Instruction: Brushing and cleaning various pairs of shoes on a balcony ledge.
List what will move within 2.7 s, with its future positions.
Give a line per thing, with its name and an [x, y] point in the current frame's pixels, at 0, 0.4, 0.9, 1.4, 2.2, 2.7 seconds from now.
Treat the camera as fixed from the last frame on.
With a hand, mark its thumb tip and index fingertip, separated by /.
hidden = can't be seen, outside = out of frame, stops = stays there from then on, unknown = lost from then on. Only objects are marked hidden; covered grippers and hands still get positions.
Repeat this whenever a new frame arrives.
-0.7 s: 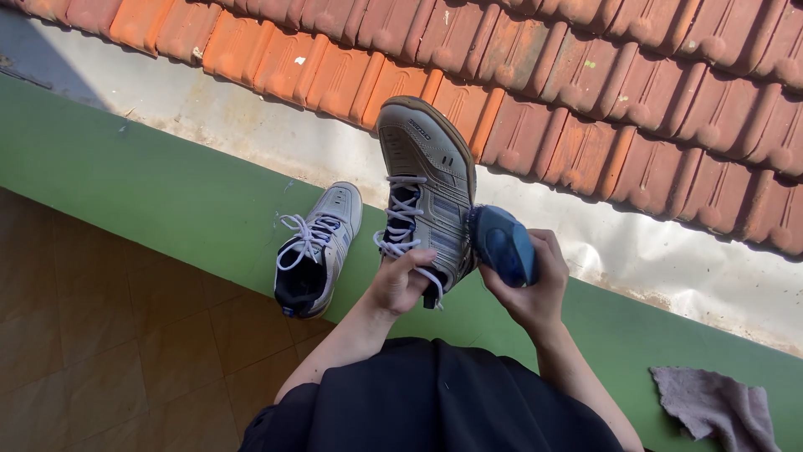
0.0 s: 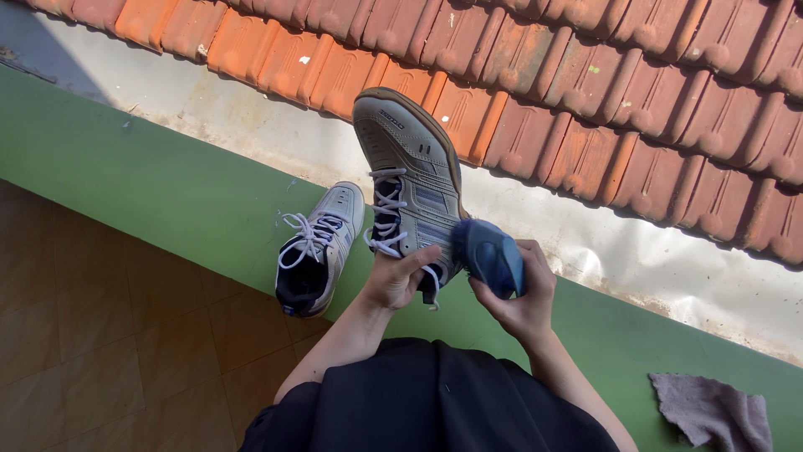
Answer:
white sneaker with gum sole: [412, 188] [399, 183] [394, 180] [412, 202] [423, 214] [431, 222]
blue scrub brush: [489, 256] [495, 245] [473, 274] [503, 261] [448, 297] [507, 262]
left hand: [437, 252]/[432, 212] [417, 235]/[414, 201] [412, 228]/[412, 192] [424, 224]/[420, 201] [384, 201]/[417, 193] [390, 211]/[431, 202]
right hand: [472, 286]/[493, 255] [473, 272]/[498, 243] [463, 293]/[489, 261] [479, 277]/[509, 257] [448, 301]/[480, 283] [475, 292]/[516, 267]

